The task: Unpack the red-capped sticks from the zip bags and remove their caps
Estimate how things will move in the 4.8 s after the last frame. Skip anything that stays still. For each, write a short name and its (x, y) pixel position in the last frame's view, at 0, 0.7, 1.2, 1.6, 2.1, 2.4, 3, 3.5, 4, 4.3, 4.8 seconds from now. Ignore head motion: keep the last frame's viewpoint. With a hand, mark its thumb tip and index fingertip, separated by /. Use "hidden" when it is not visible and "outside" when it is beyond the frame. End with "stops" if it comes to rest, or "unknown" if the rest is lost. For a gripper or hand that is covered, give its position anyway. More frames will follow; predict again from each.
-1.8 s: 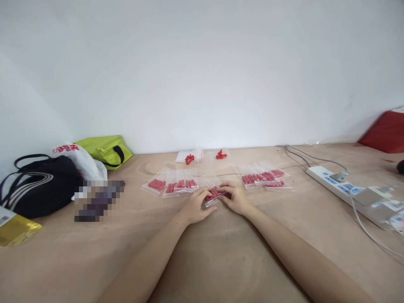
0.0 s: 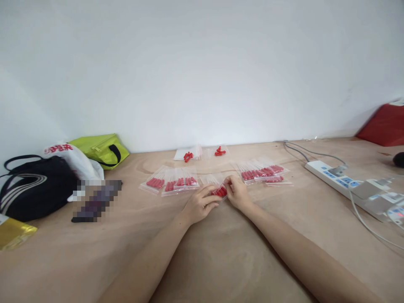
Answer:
clear zip bag: (215, 187) (219, 197) (212, 198) (211, 199) (212, 199) (212, 198) (211, 193) (211, 194) (212, 194) (213, 202) (213, 202)
bunch of red-capped sticks: hidden hidden (215, 195) (214, 195) (217, 196) (225, 195) (246, 168) (234, 180) (234, 182) (235, 177) (235, 177)
bunch of red-capped sticks: hidden hidden hidden hidden hidden hidden (210, 190) (210, 190) (210, 190) (215, 198) (216, 201)
left hand: (217, 204)/(222, 200) (213, 210)/(211, 207) (204, 205)/(202, 204) (204, 205)/(202, 203) (205, 204)/(203, 197) (204, 204)/(205, 193) (202, 202)/(204, 193) (202, 203)/(204, 193) (202, 201)/(204, 193) (203, 205)/(207, 195) (206, 207)/(210, 195)
right hand: (228, 185)/(224, 187) (232, 189)/(226, 186) (218, 205)/(219, 196) (219, 206)/(221, 199) (224, 202)/(223, 196) (224, 203)/(225, 195) (244, 171)/(246, 167) (235, 188)/(228, 185) (233, 189)/(231, 185) (223, 194)/(222, 193) (222, 204)/(224, 197)

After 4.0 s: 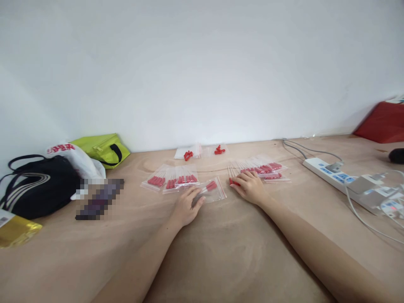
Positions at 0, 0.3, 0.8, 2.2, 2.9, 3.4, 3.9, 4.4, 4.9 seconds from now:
clear zip bag: (211, 191) (213, 198) (213, 198) (207, 197) (159, 180) stops
clear zip bag: (189, 177) (189, 177) (189, 177) (189, 177) (189, 177) (190, 176) (207, 183) stops
bunch of red-capped sticks: (210, 187) (214, 194) (215, 197) (224, 183) (227, 178) stops
left hand: (202, 198)/(204, 190) (203, 202)/(207, 192) (206, 204)/(209, 192) (196, 198)/(191, 190) (163, 184)/(154, 177) (185, 185)/(190, 184) (210, 196)/(214, 196) (209, 197)/(211, 198) (207, 194)/(209, 197)
right hand: (232, 186)/(231, 183) (223, 191)/(222, 190) (222, 201)/(223, 194) (227, 187)/(224, 185) (226, 190)/(222, 186) (226, 188)/(223, 185) (221, 194)/(220, 195) (216, 198)/(213, 198) (212, 194)/(211, 196)

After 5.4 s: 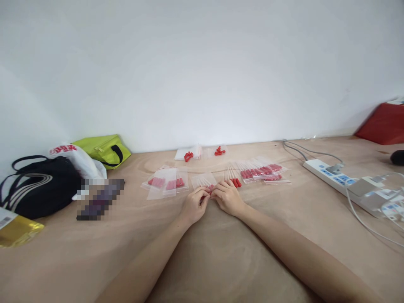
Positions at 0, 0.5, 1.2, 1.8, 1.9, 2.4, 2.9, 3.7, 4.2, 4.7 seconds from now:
clear zip bag: (205, 184) (205, 189) (206, 206) (206, 205) (206, 205) (206, 203) (204, 200) (205, 200) (205, 201) (204, 203)
bunch of red-capped sticks: hidden hidden hidden (210, 202) (210, 202) (214, 202) (226, 186) (220, 182) stops
left hand: (208, 195)/(212, 199) (199, 189)/(201, 190) (208, 218)/(211, 201) (201, 216)/(205, 199) (201, 214)/(205, 199) (201, 211)/(205, 198) (196, 208)/(199, 198) (198, 205)/(202, 197) (199, 207)/(203, 198) (200, 209)/(205, 199)
right hand: (212, 195)/(213, 197) (214, 200)/(213, 204) (221, 204)/(217, 201) (218, 210)/(209, 199) (216, 210)/(209, 198) (216, 207)/(212, 206) (233, 185)/(231, 183) (218, 187)/(217, 187) (220, 201)/(220, 200) (214, 212)/(215, 202)

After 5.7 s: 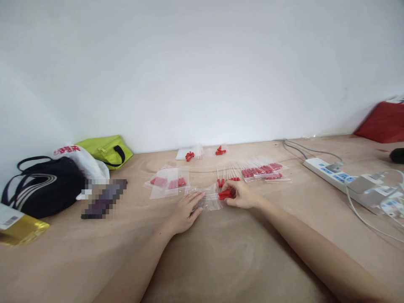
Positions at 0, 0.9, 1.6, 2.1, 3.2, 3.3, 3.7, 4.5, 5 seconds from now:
clear zip bag: (206, 199) hidden (206, 197) (204, 199) (164, 181) (169, 185) stops
clear zip bag: (179, 180) (179, 180) (179, 180) (179, 180) (179, 180) (179, 180) (180, 179) (204, 187) (206, 196)
bunch of red-capped sticks: (222, 195) (226, 179) stops
right hand: (227, 201)/(224, 195) (222, 183)/(225, 179) (230, 186)/(228, 181) (217, 211)/(212, 203) (219, 212)/(215, 207) (219, 213)/(215, 207) (219, 213)/(216, 206) (215, 206)/(215, 193) (217, 206)/(216, 193)

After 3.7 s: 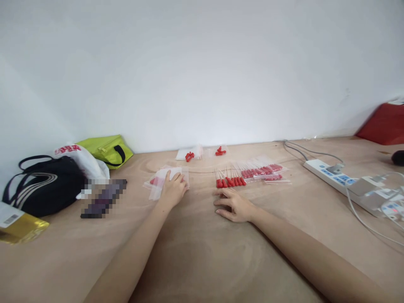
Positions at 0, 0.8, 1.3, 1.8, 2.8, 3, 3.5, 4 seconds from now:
clear zip bag: (180, 179) (203, 188) (205, 197) (213, 212) (214, 206) (212, 207) stops
left hand: (186, 186)/(186, 186) (211, 195)/(214, 198) (209, 205)/(209, 201) (222, 228)/(222, 202) (213, 201)/(214, 195) (212, 199)/(221, 198) (219, 200)/(221, 202) (215, 199)/(218, 203)
right hand: (218, 214)/(215, 207) (214, 207)/(214, 193) (216, 206)/(215, 193) (225, 193)/(228, 198) (219, 202)/(229, 194) (217, 206)/(227, 195) (217, 207)/(225, 196) (220, 199)/(222, 198)

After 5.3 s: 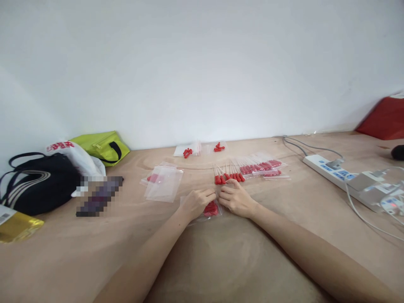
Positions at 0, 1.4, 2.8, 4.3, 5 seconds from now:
clear zip bag: (206, 206) (211, 201) (208, 198) (208, 198) (211, 200)
bunch of red-capped sticks: hidden (215, 197) (212, 196) (218, 197) (240, 162)
left hand: (212, 197)/(213, 202) (209, 210)/(213, 194) (205, 204)/(208, 194) (206, 207)/(210, 195) (207, 208)/(211, 199)
right hand: (218, 197)/(223, 206) (221, 199)/(217, 191) (222, 201)/(220, 201) (221, 202)/(221, 200) (241, 163)/(243, 162)

